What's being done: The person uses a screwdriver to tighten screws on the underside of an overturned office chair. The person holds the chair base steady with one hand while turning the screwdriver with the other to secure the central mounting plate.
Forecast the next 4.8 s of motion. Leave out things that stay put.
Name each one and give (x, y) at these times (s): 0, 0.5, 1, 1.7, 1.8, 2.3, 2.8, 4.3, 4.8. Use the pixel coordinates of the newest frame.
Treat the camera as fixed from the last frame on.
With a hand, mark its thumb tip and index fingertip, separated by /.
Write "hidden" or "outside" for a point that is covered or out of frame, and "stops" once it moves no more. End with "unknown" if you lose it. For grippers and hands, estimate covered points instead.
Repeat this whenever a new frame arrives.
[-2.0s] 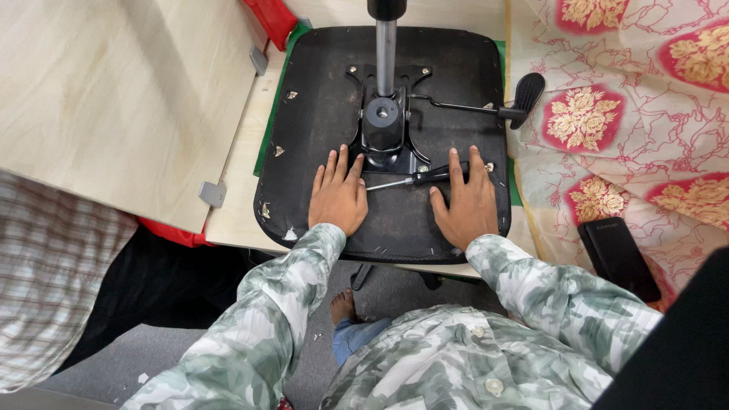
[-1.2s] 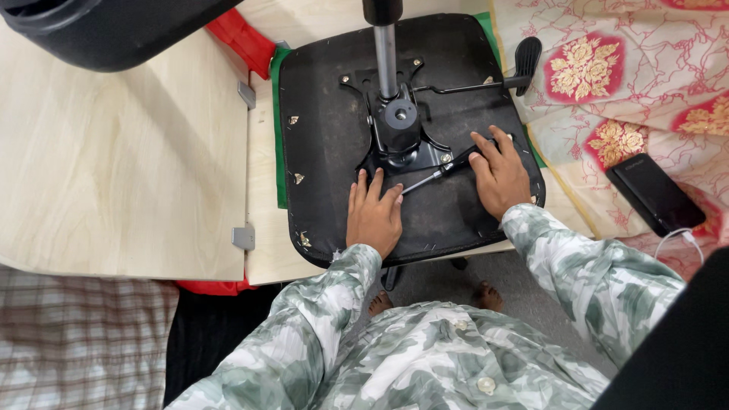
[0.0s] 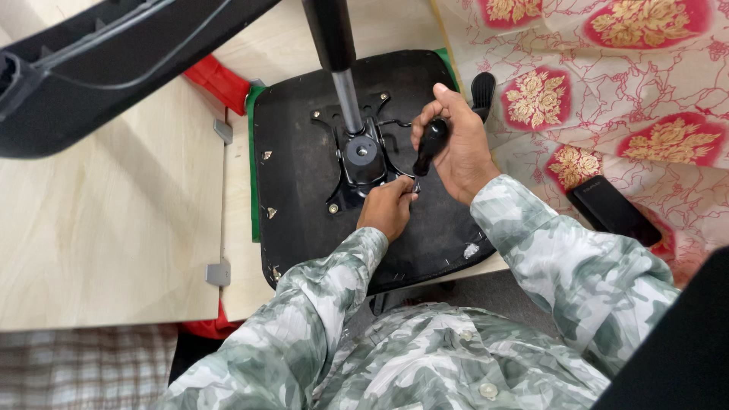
right hand: (445, 89)/(432, 119) (411, 111)/(414, 118) (400, 117)/(401, 123) (410, 101)/(413, 103) (409, 98)/(417, 107) (425, 91)/(417, 105) (424, 82)/(409, 112) (426, 86)/(411, 118) (401, 120)/(399, 126)

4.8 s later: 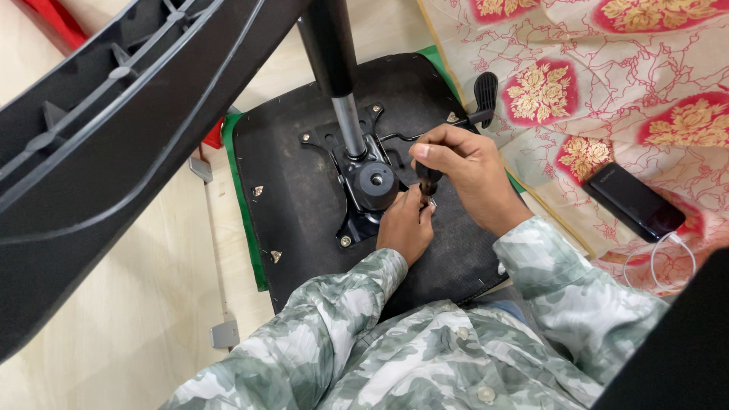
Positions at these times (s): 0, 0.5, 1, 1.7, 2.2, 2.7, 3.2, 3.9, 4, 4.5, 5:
right hand: (420, 149)/(417, 154) (428, 124)/(418, 151) (439, 134)/(421, 141) (443, 116)/(424, 147) (431, 134)/(418, 141) (447, 124)/(426, 146) (434, 129)/(429, 133) (430, 116)/(412, 147) (426, 122)/(412, 145) (450, 113)/(425, 145) (438, 127)/(429, 134)

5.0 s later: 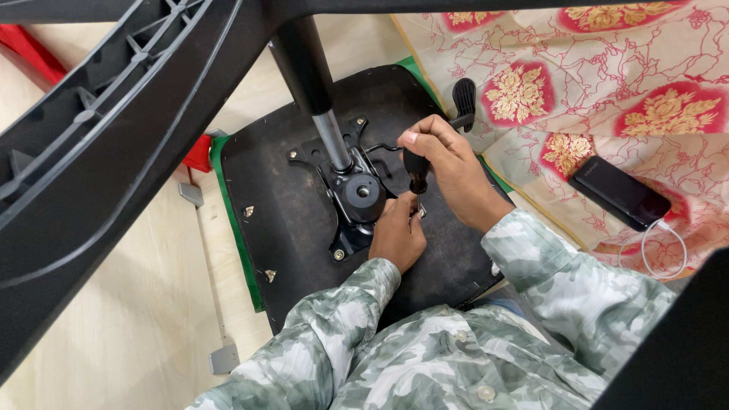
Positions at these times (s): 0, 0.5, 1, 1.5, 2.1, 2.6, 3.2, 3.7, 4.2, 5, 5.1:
black-handled screwdriver: (417, 179) (419, 177) (413, 179) (414, 178) (412, 184) (414, 179) (414, 180) (413, 187) (410, 193) (404, 192) (404, 190)
left hand: (417, 215)/(417, 193) (420, 212)/(414, 195) (419, 216)/(412, 192) (420, 214)/(412, 197) (417, 217)/(405, 190) (415, 217)/(405, 194) (421, 215)/(413, 196) (418, 220)/(415, 213) stops
right hand: (415, 137)/(408, 143) (427, 121)/(410, 137) (411, 135)/(394, 157) (420, 124)/(405, 148) (409, 146)/(396, 147) (413, 138)/(404, 150) (413, 131)/(397, 153) (408, 143)/(404, 150) (412, 138)/(395, 168) (395, 148)/(396, 157) (396, 145)/(395, 158)

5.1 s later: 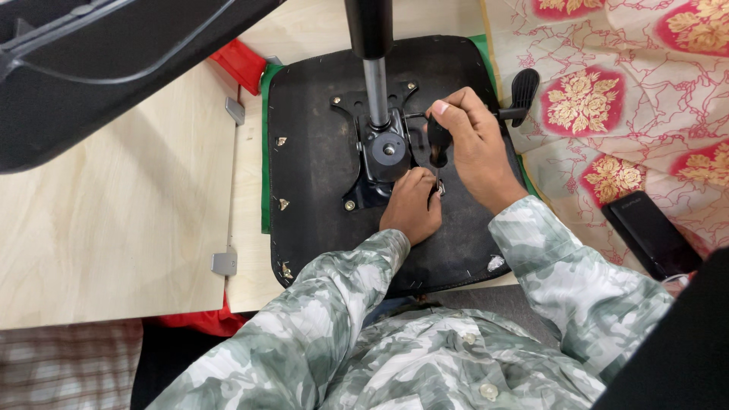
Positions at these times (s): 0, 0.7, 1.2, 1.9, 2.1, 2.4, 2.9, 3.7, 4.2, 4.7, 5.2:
black-handled screwdriver: (439, 153) (438, 151) (439, 150) (449, 152) (453, 149) (452, 150) (452, 154) (449, 151) (449, 152) (436, 163) (443, 156)
left hand: (437, 195)/(437, 187) (437, 194)/(436, 186) (438, 190)/(435, 184) (439, 198)/(440, 163) (438, 197)/(438, 169) (443, 196)/(438, 175) (439, 197)/(440, 172) (441, 197)/(437, 174) (440, 197)/(437, 175) (443, 193)/(438, 179) (445, 193)/(445, 183)
right hand: (443, 104)/(438, 118) (458, 90)/(430, 120) (444, 113)/(427, 121) (473, 100)/(449, 116) (484, 87)/(452, 117) (493, 77)/(452, 118) (464, 103)/(461, 112) (465, 95)/(438, 109) (471, 84)/(452, 100) (429, 125)/(423, 135) (451, 107)/(441, 124)

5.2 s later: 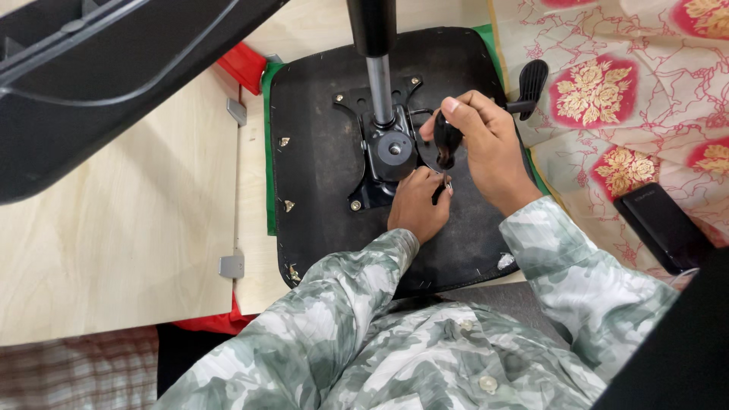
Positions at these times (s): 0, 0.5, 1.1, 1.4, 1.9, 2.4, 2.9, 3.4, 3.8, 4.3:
right hand: (453, 104)/(443, 121) (479, 85)/(450, 121) (450, 113)/(437, 122) (451, 112)/(448, 119) (477, 96)/(443, 126) (452, 107)/(447, 116) (446, 111)/(435, 120) (453, 107)/(440, 121) (461, 95)/(438, 119) (454, 110)/(444, 124)

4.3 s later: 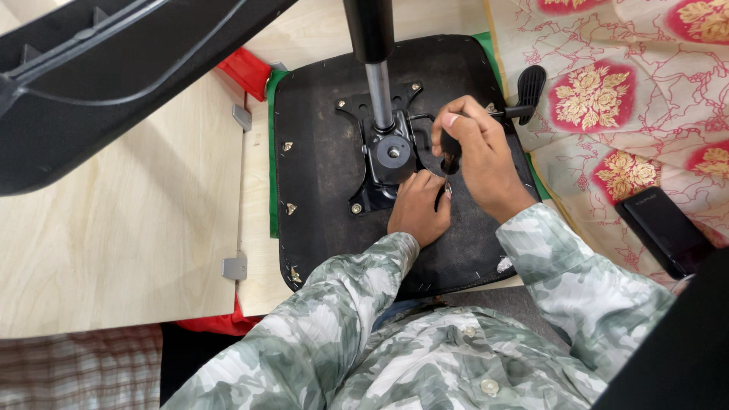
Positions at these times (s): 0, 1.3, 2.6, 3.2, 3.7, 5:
right hand: (450, 114)/(441, 128) (445, 103)/(424, 116) (470, 101)/(450, 109) (475, 84)/(452, 108) (463, 96)/(457, 103) (458, 86)/(437, 115)

